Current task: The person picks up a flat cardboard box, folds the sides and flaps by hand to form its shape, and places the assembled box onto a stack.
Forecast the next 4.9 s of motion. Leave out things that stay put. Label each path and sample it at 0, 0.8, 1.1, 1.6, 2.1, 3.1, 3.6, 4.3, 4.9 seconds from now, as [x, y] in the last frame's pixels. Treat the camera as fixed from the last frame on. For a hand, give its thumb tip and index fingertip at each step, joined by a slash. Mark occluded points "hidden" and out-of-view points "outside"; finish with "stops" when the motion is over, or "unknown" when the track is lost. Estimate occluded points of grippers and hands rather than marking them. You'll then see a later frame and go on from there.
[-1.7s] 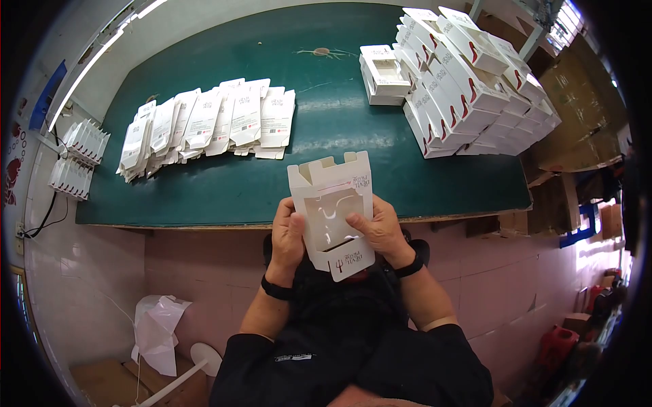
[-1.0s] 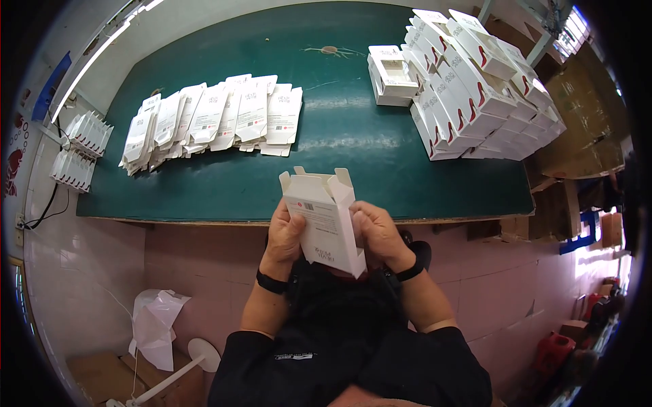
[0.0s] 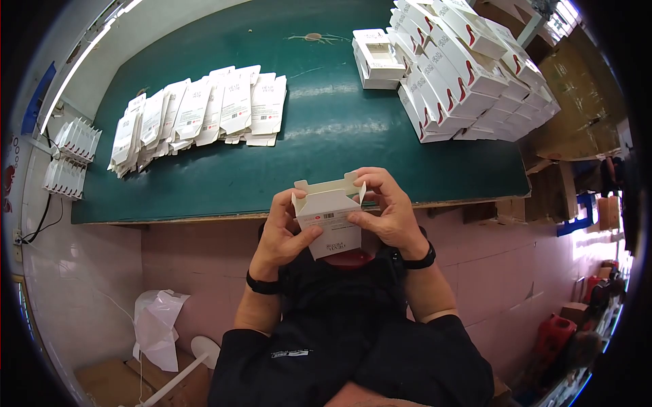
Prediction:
white cardboard window box: [330, 217] [332, 222] [334, 223] [336, 225] [334, 229] [336, 233] [339, 226] [334, 227] [333, 226]
left hand: [320, 232]/[303, 191] [318, 235]/[292, 199] [318, 234]/[299, 196] [315, 234]/[308, 201] [313, 233]/[306, 204] [319, 221]/[322, 193] [322, 221]/[327, 204] [316, 218]/[319, 205] [316, 215]/[316, 196]
right hand: [348, 218]/[354, 183] [351, 220]/[358, 186] [352, 220]/[357, 185] [351, 221]/[356, 184] [349, 223]/[345, 200] [353, 216]/[349, 204] [355, 209]/[351, 198] [352, 210]/[347, 200] [345, 216]/[344, 189]

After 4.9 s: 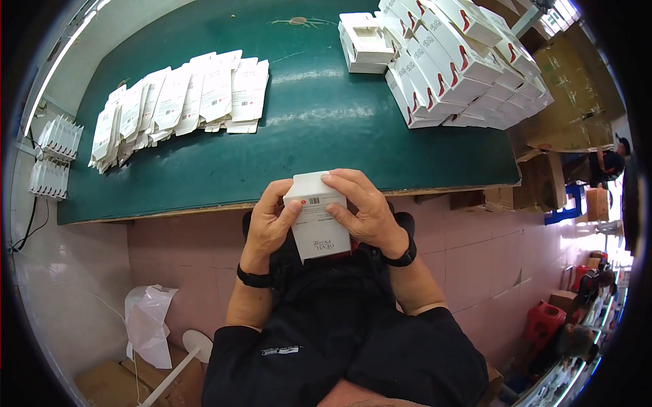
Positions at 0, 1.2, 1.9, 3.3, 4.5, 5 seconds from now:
white cardboard window box: [318, 216] [321, 218] [316, 219] [319, 159] [382, 100] [382, 100]
left hand: [300, 205]/[299, 184] [309, 217]/[304, 193] [301, 205]/[293, 177] [301, 196]/[302, 173] [297, 196]/[287, 173] [224, 156]/[210, 138]
right hand: [330, 205]/[328, 177] [332, 208]/[335, 189] [334, 205]/[338, 182] [354, 200]/[372, 149] [368, 148]/[382, 131] [368, 171]/[376, 156]

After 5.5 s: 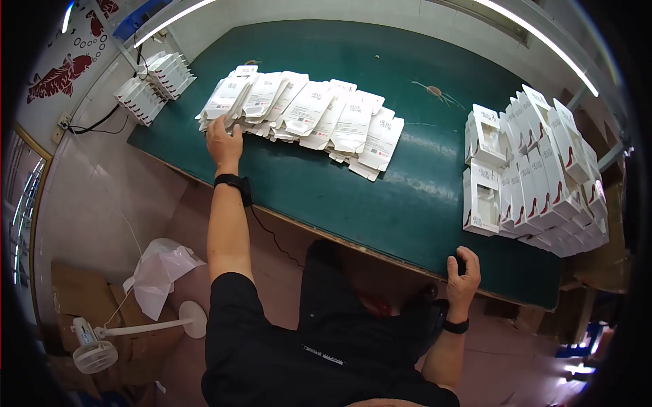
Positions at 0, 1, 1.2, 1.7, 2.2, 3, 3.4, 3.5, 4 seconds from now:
white cardboard window box: [225, 97] [225, 92] [236, 93] [361, 170] [435, 247] [425, 263] [423, 264] stops
left hand: [238, 126]/[226, 116] [213, 111]/[211, 109] [208, 110]/[204, 109] [308, 175]/[304, 172] [407, 252]/[406, 238] [411, 264]/[413, 235] [414, 267]/[402, 225] [409, 264]/[400, 224] [399, 253]/[396, 228]
right hand: [454, 258]/[460, 251] [452, 255]/[458, 250] [452, 255]/[458, 250] [434, 250]/[453, 231] [437, 270]/[449, 257] [428, 275]/[457, 242] [415, 278]/[447, 244] [418, 278]/[443, 244] [422, 274]/[425, 255]

